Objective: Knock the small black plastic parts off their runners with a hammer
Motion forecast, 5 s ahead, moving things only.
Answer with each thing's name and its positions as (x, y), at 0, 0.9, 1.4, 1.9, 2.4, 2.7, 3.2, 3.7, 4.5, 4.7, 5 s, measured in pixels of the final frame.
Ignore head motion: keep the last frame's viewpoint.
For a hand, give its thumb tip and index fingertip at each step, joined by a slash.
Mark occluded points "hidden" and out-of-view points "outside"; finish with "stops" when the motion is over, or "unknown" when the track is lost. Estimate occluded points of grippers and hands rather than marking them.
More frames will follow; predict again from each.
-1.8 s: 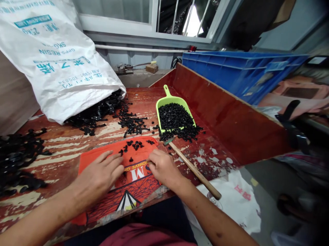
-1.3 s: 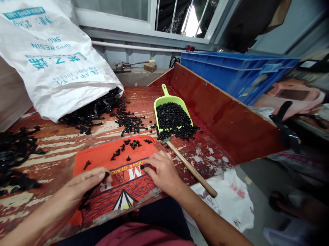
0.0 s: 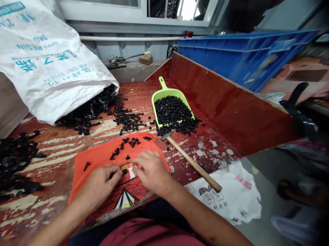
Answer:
wooden-handled hammer: (189, 159) (184, 153) (186, 155) (186, 155) (186, 155) (186, 155) (184, 156) (157, 176) (160, 175) (158, 180) (157, 179)
black plastic runner: (114, 174) (109, 172) (103, 179) (114, 173) (117, 172) (117, 172) (117, 173) (120, 173) stops
left hand: (123, 171)/(120, 181) (118, 170)/(114, 178) (114, 175)/(112, 184) (122, 170)/(120, 180) (125, 170)/(121, 180) (125, 170)/(120, 179) (125, 172)/(121, 181) (123, 171)/(122, 180) (123, 169)/(124, 179) (123, 170)/(124, 179) (123, 170)/(126, 176)
right hand: (140, 165)/(138, 162) (173, 155)/(170, 152) (129, 170)/(125, 171) (127, 173)/(127, 170) (126, 173)/(127, 170) (167, 155)/(168, 149) (188, 166)/(180, 154) (168, 184)/(152, 169) (166, 188)/(155, 169) stops

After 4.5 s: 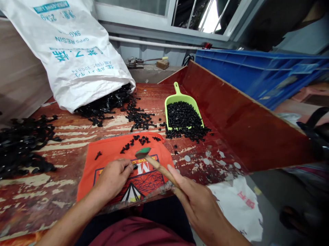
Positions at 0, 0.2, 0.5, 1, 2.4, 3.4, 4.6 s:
wooden-handled hammer: (169, 176) (165, 181) (164, 180) (165, 178) (165, 160) stops
black plastic runner: (131, 168) (130, 168) (130, 168) (130, 168) (117, 162) (112, 168) (103, 179)
left hand: (133, 165)/(132, 174) (133, 165)/(132, 174) (133, 165)/(134, 172) (133, 165)/(134, 171) (121, 167)/(115, 160) (114, 169)/(109, 165) (104, 185)/(109, 178)
right hand: (175, 189)/(166, 169) (174, 190)/(164, 170) (174, 190)/(164, 170) (173, 190)/(165, 169) (138, 159)/(137, 161) (129, 174)/(121, 165) (126, 170)/(126, 172)

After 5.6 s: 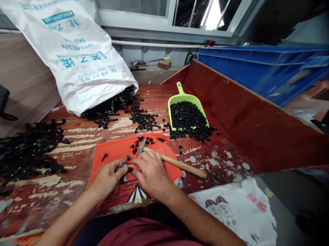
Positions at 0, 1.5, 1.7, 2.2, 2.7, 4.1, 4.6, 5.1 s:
wooden-handled hammer: (172, 161) (172, 161) (169, 155) (162, 175) (161, 178) (182, 177) stops
black plastic runner: (124, 166) (124, 167) (124, 167) (123, 168) (122, 169) (136, 159) stops
left hand: (131, 166)/(124, 173) (131, 168)/(125, 170) (131, 167)/(125, 171) (130, 168)/(124, 169) (130, 168)/(124, 169) (145, 162)/(138, 160) stops
right hand: (138, 167)/(138, 163) (153, 159)/(147, 158) (168, 156)/(170, 155) (167, 178)/(153, 163) (162, 181)/(150, 166) (184, 181)/(174, 164) stops

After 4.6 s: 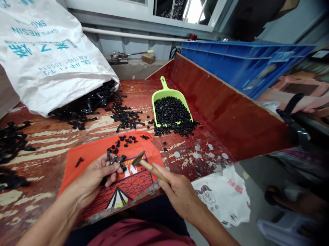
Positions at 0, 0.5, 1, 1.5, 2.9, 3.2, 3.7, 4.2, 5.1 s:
wooden-handled hammer: (161, 176) (160, 176) (160, 176) (160, 176) (153, 184) (157, 169) (158, 164) (158, 163) (149, 164)
right hand: (164, 180)/(154, 163) (164, 181)/(153, 163) (164, 180)/(152, 164) (163, 180)/(152, 164) (153, 183)/(144, 166) (161, 175)/(152, 158) (163, 169)/(154, 157) (161, 169)/(156, 157) unknown

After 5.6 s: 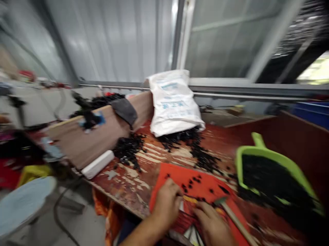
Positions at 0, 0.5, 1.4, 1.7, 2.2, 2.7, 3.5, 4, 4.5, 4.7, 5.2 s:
left hand: (182, 196)/(184, 198) (177, 184)/(176, 177) (185, 189)/(185, 194) (185, 189)/(185, 194) (183, 185)/(185, 187) (174, 192)/(178, 194) (189, 188)/(189, 190) (199, 190)/(199, 191) (196, 214)/(191, 216) (190, 223)/(186, 229) (195, 180)/(195, 183)

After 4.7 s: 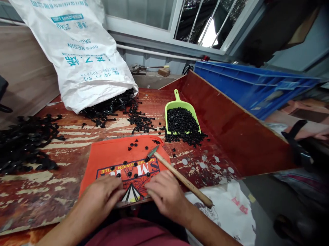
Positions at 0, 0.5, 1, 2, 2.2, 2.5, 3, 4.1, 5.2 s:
left hand: (124, 189)/(121, 196) (129, 147)/(130, 150) (109, 203)/(118, 198) (121, 151)/(122, 150) (131, 145)/(132, 146) (132, 143)/(132, 145) (120, 180)/(119, 185) (107, 181)/(110, 184) (116, 120)/(115, 118)
right hand: (149, 192)/(144, 191) (149, 176)/(147, 177) (149, 162)/(149, 167) (148, 147)/(148, 149) (146, 153)/(146, 155) (140, 191)/(140, 190) (139, 188)/(138, 187) (137, 152)/(133, 153) (125, 170)/(130, 171)

